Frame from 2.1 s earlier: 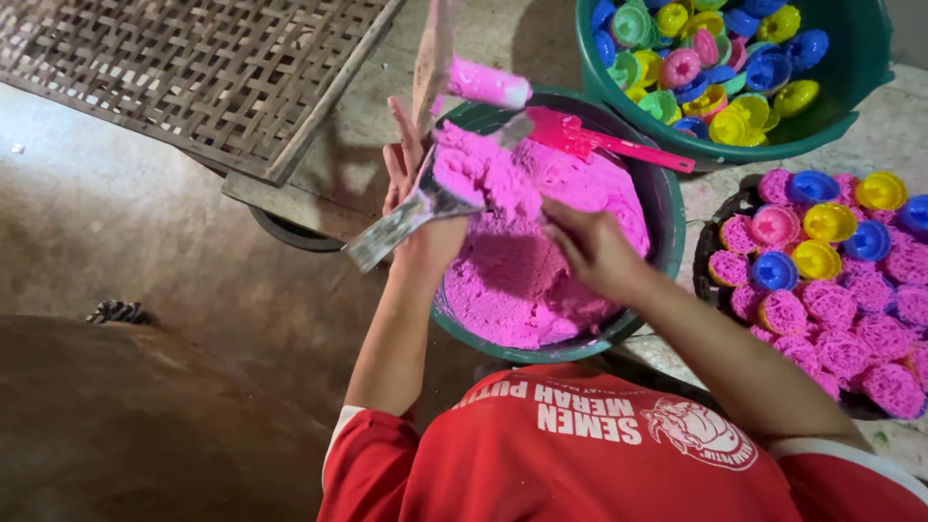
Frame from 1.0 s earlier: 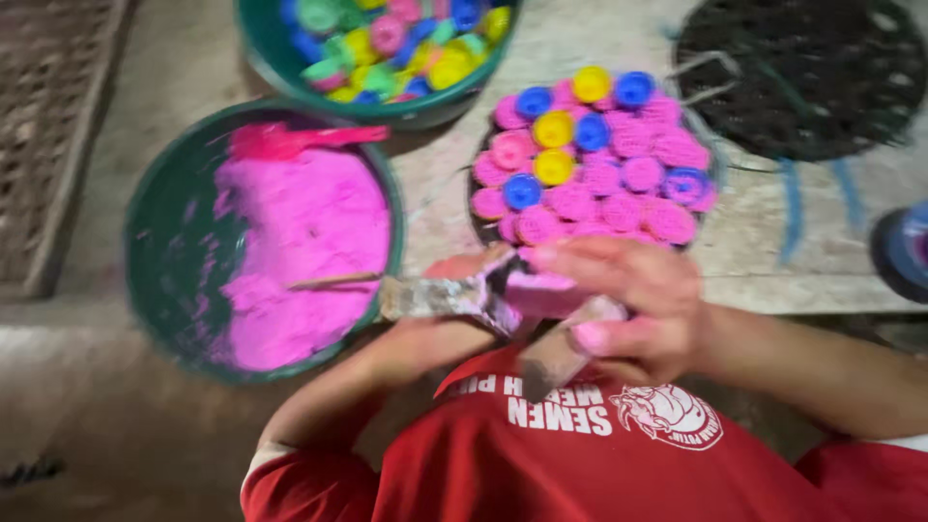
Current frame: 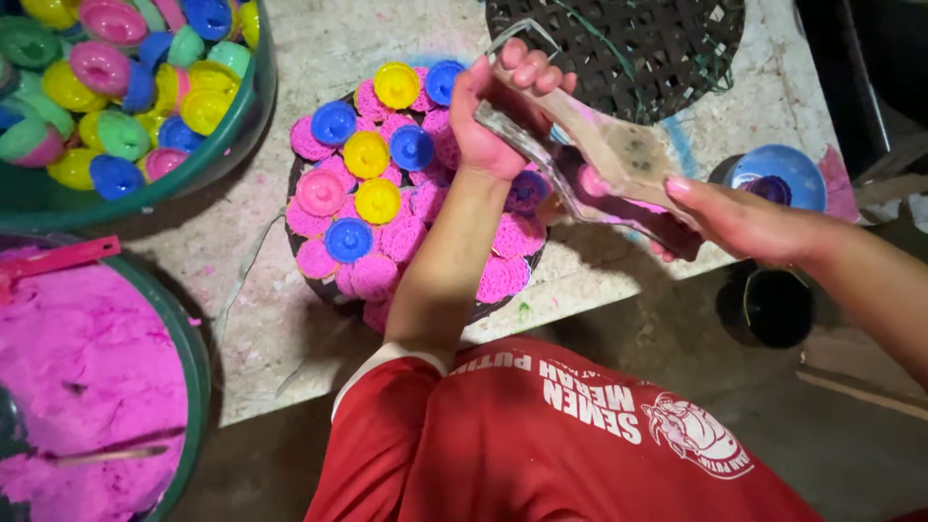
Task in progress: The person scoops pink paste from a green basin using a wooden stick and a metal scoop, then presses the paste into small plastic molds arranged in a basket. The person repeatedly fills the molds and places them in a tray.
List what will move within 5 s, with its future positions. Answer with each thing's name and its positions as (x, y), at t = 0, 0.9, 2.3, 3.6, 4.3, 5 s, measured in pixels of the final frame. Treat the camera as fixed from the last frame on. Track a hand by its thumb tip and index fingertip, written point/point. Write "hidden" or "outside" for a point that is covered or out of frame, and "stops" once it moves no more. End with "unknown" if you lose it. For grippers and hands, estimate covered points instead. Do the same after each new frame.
wooden hinged dough press with brass barrel: (609, 167) (559, 151) (600, 123) (292, 227) (313, 210) (323, 176)
left hand: (478, 63)/(506, 69) (456, 65)/(476, 67) (474, 192)/(464, 136) (110, 215)/(159, 223) (136, 179)/(176, 191) (213, 164)/(281, 156)
right hand: (667, 184)/(634, 230) (607, 172)/(609, 219) (665, 157)/(593, 173) (354, 220)/(395, 228) (369, 195)/(417, 220) (383, 178)/(413, 204)

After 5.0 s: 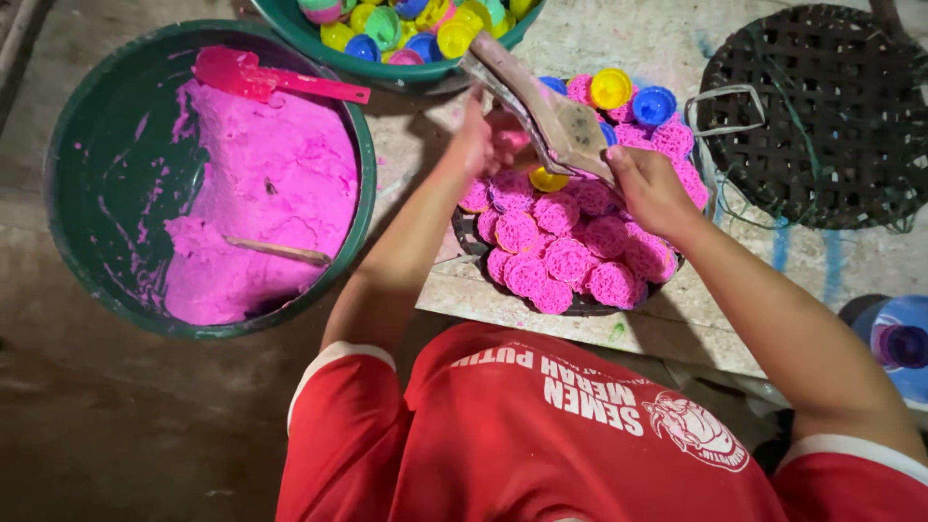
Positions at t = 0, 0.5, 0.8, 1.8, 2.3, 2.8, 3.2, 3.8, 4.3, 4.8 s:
wooden hinged dough press with brass barrel: (558, 128) (626, 119) (698, 153) (767, 211) (589, 342) outside (193, 407) outside (70, 220) outside
wooden stick: (277, 251) (277, 251) (277, 251) (277, 251) (277, 251) (277, 251) (277, 251) (234, 237) (170, 217) (163, 201)
left hand: (472, 86)/(518, 104) (489, 207)/(487, 178) (507, 209)/(493, 198) (515, 206)/(516, 200) (605, 353)/(622, 323) (502, 507)/(532, 469) (126, 429)/(183, 376) outside (93, 248)/(50, 200) (57, 210)/outside
right hand: (610, 148)/(614, 183) (675, 162)/(642, 193) (737, 213)/(674, 222) (800, 287)/(734, 282) (682, 384)/(681, 336) outside/(657, 467) (438, 356)/(448, 318) (263, 272)/(242, 241) (215, 235)/(173, 209) (207, 264)/(138, 208)

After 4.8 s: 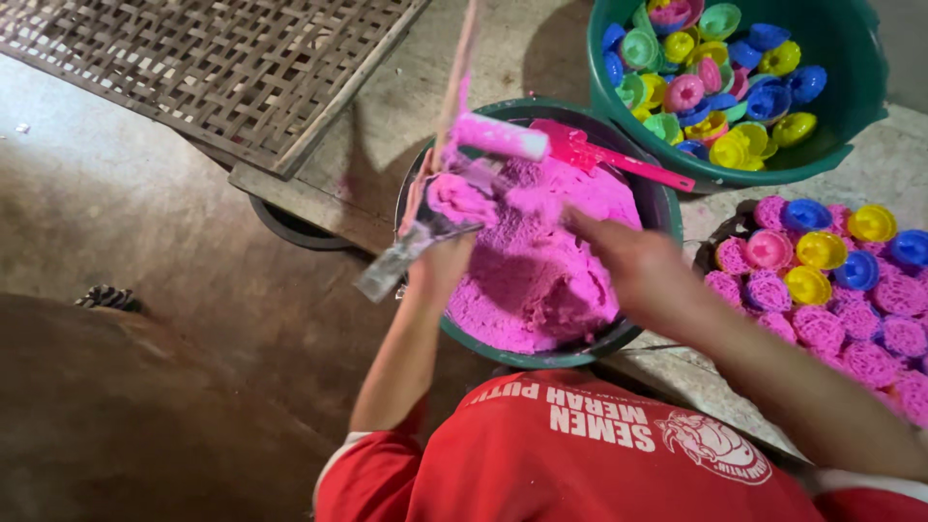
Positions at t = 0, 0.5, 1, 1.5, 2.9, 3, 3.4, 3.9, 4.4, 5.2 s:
wooden hinged dough press with brass barrel: (452, 181) (460, 173) (492, 210) (489, 214) (498, 172) (627, 238) (813, 379) (923, 446) outside outside
wooden stick: (563, 215) (547, 248) (670, 219) (677, 225) (564, 275) stops
left hand: (477, 204)/(457, 178) (472, 197)/(452, 159) (517, 245)/(506, 177) (508, 257)/(510, 214) (492, 233)/(495, 202) (576, 298)/(601, 273) (754, 396)/(745, 359) (877, 476)/(891, 460) (661, 261)/(662, 230) (637, 252)/(651, 243)
right hand: (601, 267)/(572, 216) (569, 273)/(555, 234) (578, 240)/(548, 206) (572, 251)/(557, 229) (613, 251)/(608, 180) (770, 223)/(750, 126) outside outside outside outside

